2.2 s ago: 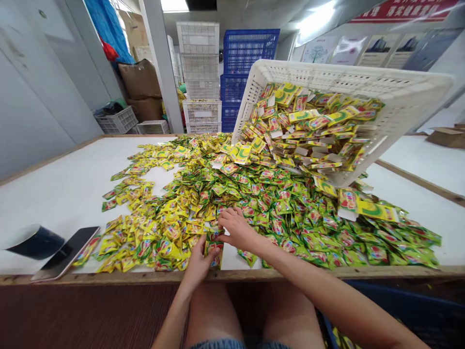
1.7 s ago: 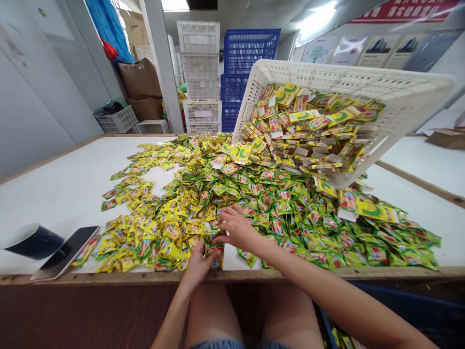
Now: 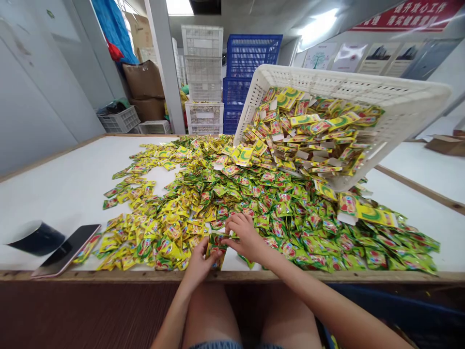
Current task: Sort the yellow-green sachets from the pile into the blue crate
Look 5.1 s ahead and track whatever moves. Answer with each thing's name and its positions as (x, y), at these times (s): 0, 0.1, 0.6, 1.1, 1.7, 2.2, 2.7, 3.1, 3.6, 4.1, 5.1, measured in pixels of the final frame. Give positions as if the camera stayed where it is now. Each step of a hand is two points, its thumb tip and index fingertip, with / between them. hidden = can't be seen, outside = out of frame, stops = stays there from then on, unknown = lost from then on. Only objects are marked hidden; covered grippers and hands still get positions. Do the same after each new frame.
small yellow-green carton: (216, 255) (216, 254) (214, 254) (215, 252) (214, 251) (214, 250) (215, 252) (219, 254) (220, 253) (253, 252) hidden
small yellow-green carton: (325, 191) (325, 191) (325, 191) (325, 191) (325, 191) (325, 191) (325, 191) (325, 191) (325, 191) (325, 191) (235, 236)
left hand: (221, 250)/(220, 238) (222, 250)/(221, 239) (223, 251)/(222, 240) (222, 251)/(220, 241) (220, 251)/(220, 238) (215, 247)/(204, 234) (211, 241)/(211, 234) (218, 242)/(219, 239) (218, 239)/(219, 236) (232, 251)/(223, 230) (229, 252)/(221, 232)
right hand: (222, 240)/(228, 235) (221, 243)/(226, 233) (222, 247)/(228, 242) (220, 247)/(226, 246) (215, 248)/(218, 243) (226, 248)/(227, 237) (222, 239)/(220, 237) (225, 243)/(223, 243) (224, 239)/(223, 241) (263, 247)/(256, 243) (251, 229)/(241, 222)

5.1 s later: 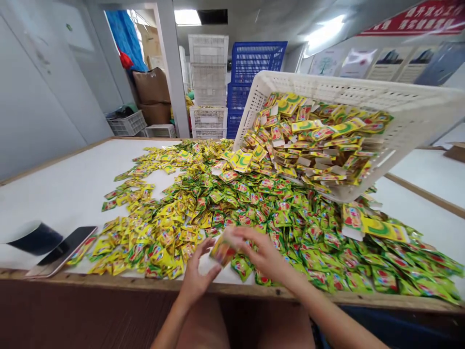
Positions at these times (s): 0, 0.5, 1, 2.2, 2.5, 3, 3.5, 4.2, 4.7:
small yellow-green carton: (224, 248) (179, 256) (181, 252) (207, 254) (205, 254) (207, 255) (210, 264) (208, 264) (206, 263)
bunch of yellow sachets: hidden hidden (224, 219) (218, 230) (228, 229) (219, 233) (212, 239) (210, 242) hidden
left hand: (219, 264)/(213, 241) (180, 255)/(172, 246) (186, 252)/(180, 244) (208, 255)/(208, 243) (203, 253)/(205, 243) (207, 252)/(210, 241) (213, 254)/(213, 255) (211, 254)/(212, 251) (206, 252)/(203, 244)
right hand: (241, 242)/(232, 233) (185, 237)/(186, 227) (227, 222)/(225, 209) (220, 236)/(218, 230) (225, 227)/(227, 225) (217, 235)/(218, 233) (219, 244)/(213, 236) (210, 243)/(212, 236) (215, 253)/(214, 244)

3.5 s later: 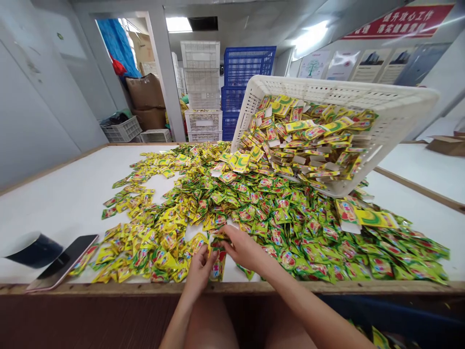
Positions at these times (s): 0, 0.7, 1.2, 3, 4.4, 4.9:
small yellow-green carton: hidden hidden hidden hidden (181, 263) (192, 266)
left hand: (219, 252)/(219, 253) (216, 253)/(217, 250) (212, 252)/(208, 244) (188, 251)/(176, 237) (186, 255)/(182, 244) (197, 258)/(193, 248)
right hand: (224, 242)/(218, 236) (215, 243)/(217, 236) (220, 251)/(219, 243) (333, 265)/(329, 260) (214, 243)/(216, 229) (221, 218)/(223, 219)

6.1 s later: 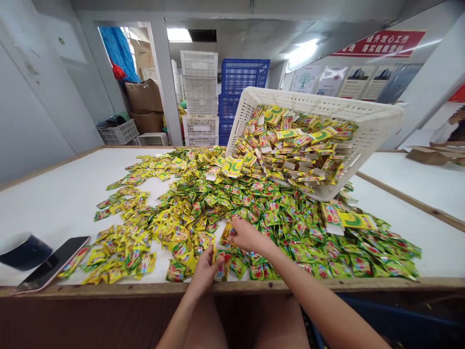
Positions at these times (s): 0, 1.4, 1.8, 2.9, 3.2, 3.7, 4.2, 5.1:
small yellow-green carton: (232, 167) (232, 167) (232, 167) (232, 167) (232, 167) (232, 167) (232, 167) (208, 272)
bunch of yellow sachets: (228, 235) (218, 241) hidden hidden hidden hidden hidden hidden
left hand: (226, 258)/(225, 245) (221, 254)/(222, 244) (218, 253)/(216, 243) (217, 251)/(220, 249) (219, 248)/(220, 244) (218, 257)/(218, 246) (220, 256)/(221, 253) (212, 262)/(212, 246)
right hand: (230, 237)/(228, 235) (219, 248)/(220, 240) (216, 248)/(218, 251) (223, 250)/(221, 251) (223, 247)/(222, 247) (229, 253)/(224, 250) (282, 214)/(277, 210) (227, 242)/(221, 246)

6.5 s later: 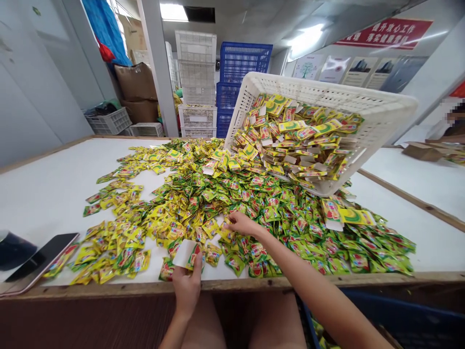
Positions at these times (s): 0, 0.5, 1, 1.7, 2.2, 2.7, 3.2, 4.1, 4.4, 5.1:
small yellow-green carton: (189, 255) (193, 249) (210, 246) (224, 256) (223, 257) stops
bunch of yellow sachets: (227, 231) (226, 240) (230, 234) (226, 235) (220, 240) (219, 243) hidden hidden hidden hidden
left hand: (200, 256)/(194, 248) (205, 253)/(201, 245) (218, 247)/(219, 239) (229, 254)/(229, 242) (225, 253)/(225, 240) (221, 252)/(221, 236) (222, 252)/(221, 237) (223, 255)/(221, 237) (222, 254)/(221, 239) (218, 251)/(218, 243)
right hand: (225, 229)/(229, 228) (228, 245)/(228, 229) (227, 243)/(228, 229) (232, 235)/(223, 229) (228, 245)/(220, 241) (222, 241)/(223, 234) (222, 241)/(225, 236) (219, 251)/(223, 245) (220, 251)/(223, 258) (227, 246)/(224, 243)

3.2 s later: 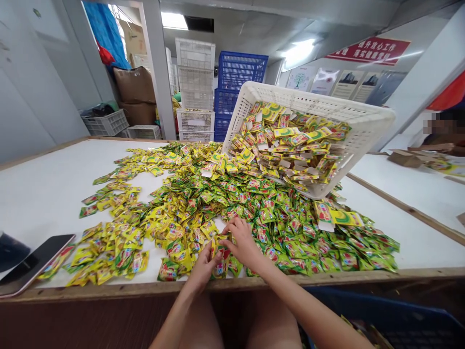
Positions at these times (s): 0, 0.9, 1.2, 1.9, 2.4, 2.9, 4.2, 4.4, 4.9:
right hand: (221, 240)/(224, 235) (219, 249)/(222, 244) (219, 249)/(222, 257) (226, 245)/(223, 242) (225, 244)/(222, 247) (224, 239)/(223, 242) (227, 251)/(226, 249) (226, 255)/(224, 245) (323, 260)/(323, 259)

